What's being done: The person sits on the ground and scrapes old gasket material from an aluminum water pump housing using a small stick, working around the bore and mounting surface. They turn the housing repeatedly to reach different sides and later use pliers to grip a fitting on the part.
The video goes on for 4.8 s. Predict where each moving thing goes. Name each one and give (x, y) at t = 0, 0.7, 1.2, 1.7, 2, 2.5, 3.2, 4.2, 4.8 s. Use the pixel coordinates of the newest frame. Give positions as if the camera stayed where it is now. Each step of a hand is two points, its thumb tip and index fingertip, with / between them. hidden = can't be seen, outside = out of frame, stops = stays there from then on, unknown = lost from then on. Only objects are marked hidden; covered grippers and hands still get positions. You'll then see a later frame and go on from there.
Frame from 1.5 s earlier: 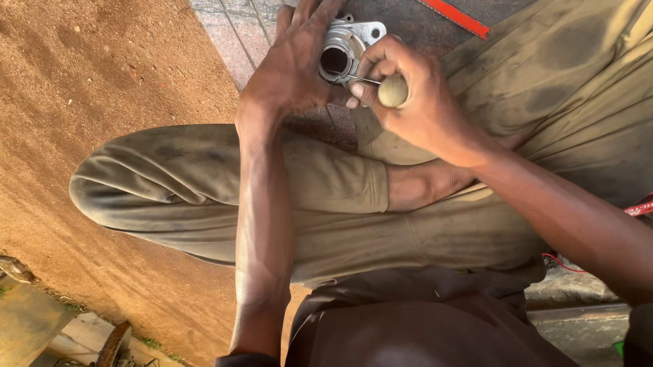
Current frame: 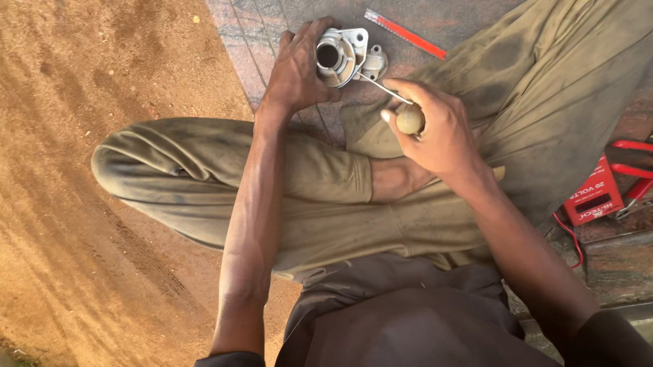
aluminum water pump housing: (347, 58) (353, 82) (358, 83) (358, 78) (359, 82) (359, 83) (359, 81) (356, 82) (358, 71)
wooden-handled awl: (405, 112) (412, 116) (399, 106) (396, 106) (409, 96) (408, 105) (428, 89) outside outside
red and black pliers: (636, 158) (636, 158) (636, 158) (636, 158) (636, 158) (636, 158) (636, 158) outside outside
left hand: (337, 98)/(334, 24) (335, 116)/(350, 49) (342, 118)/(351, 52) (350, 114)/(353, 61) (351, 113)/(358, 54) (347, 114)/(360, 54) (341, 111)/(354, 49) (338, 115)/(359, 48) (342, 98)/(355, 32)
right hand: (385, 115)/(388, 82) (401, 111)/(394, 88) (404, 111)/(383, 81) (390, 97)/(377, 78) (391, 80)/(387, 73) (390, 87)/(391, 78) (431, 99)/(417, 73) (638, 155)/outside outside

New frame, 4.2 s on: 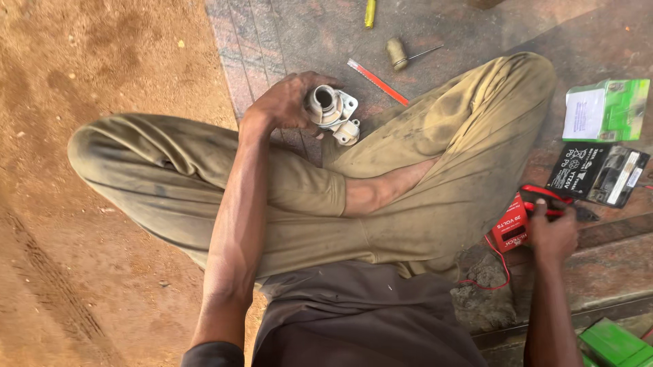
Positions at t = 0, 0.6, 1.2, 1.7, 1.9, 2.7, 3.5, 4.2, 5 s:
aluminum water pump housing: (333, 112) (336, 103) (316, 77) (307, 62) (308, 61) (304, 56) (302, 58) (289, 59) (301, 81)
red and black pliers: (556, 203) (600, 238) (363, 95) (346, 97) (340, 91) (329, 96) (324, 84) (309, 86) (380, 76)
left hand: (314, 138)/(338, 85) (319, 124)/(336, 71) (303, 101)/(307, 43) (302, 82)/(303, 33) (299, 82)/(301, 31) (301, 79)/(297, 27) (292, 83)/(295, 31) (294, 81)/(279, 24) (309, 92)/(289, 42)
right hand: (540, 202)/(557, 205) (620, 254)/(627, 256) (392, 104)/(373, 103) (368, 100)/(364, 110) (363, 94)/(365, 106) (342, 90)/(342, 102) (337, 99)/(352, 101) (324, 109)/(326, 106) (367, 111)/(369, 85)

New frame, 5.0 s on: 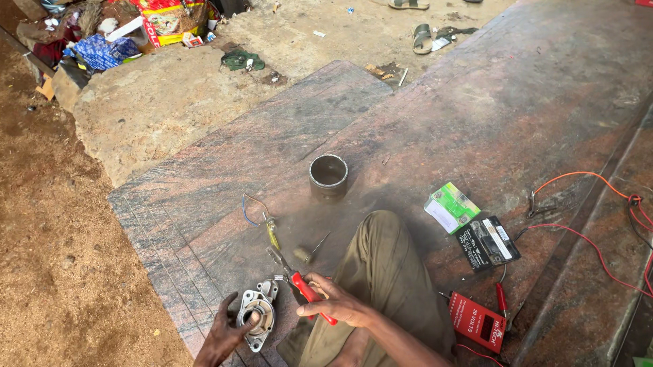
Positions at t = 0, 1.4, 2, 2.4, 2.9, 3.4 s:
aluminum water pump housing: (256, 312) (230, 298) (232, 295) (233, 296) (249, 289) (239, 294)
red and black pliers: (297, 282) outside (290, 339) (284, 339) (288, 334) (288, 328)
left hand: (264, 317)/(237, 289) (224, 291)/(195, 291) (233, 287)/(207, 278) (234, 289)/(208, 279) (248, 268)/(238, 267) (232, 275)/(222, 273)
right hand: (300, 312)/(297, 289) outside (294, 355)/(297, 344) (289, 354)/(289, 341) (299, 355)/(289, 334) (301, 355)/(295, 343)

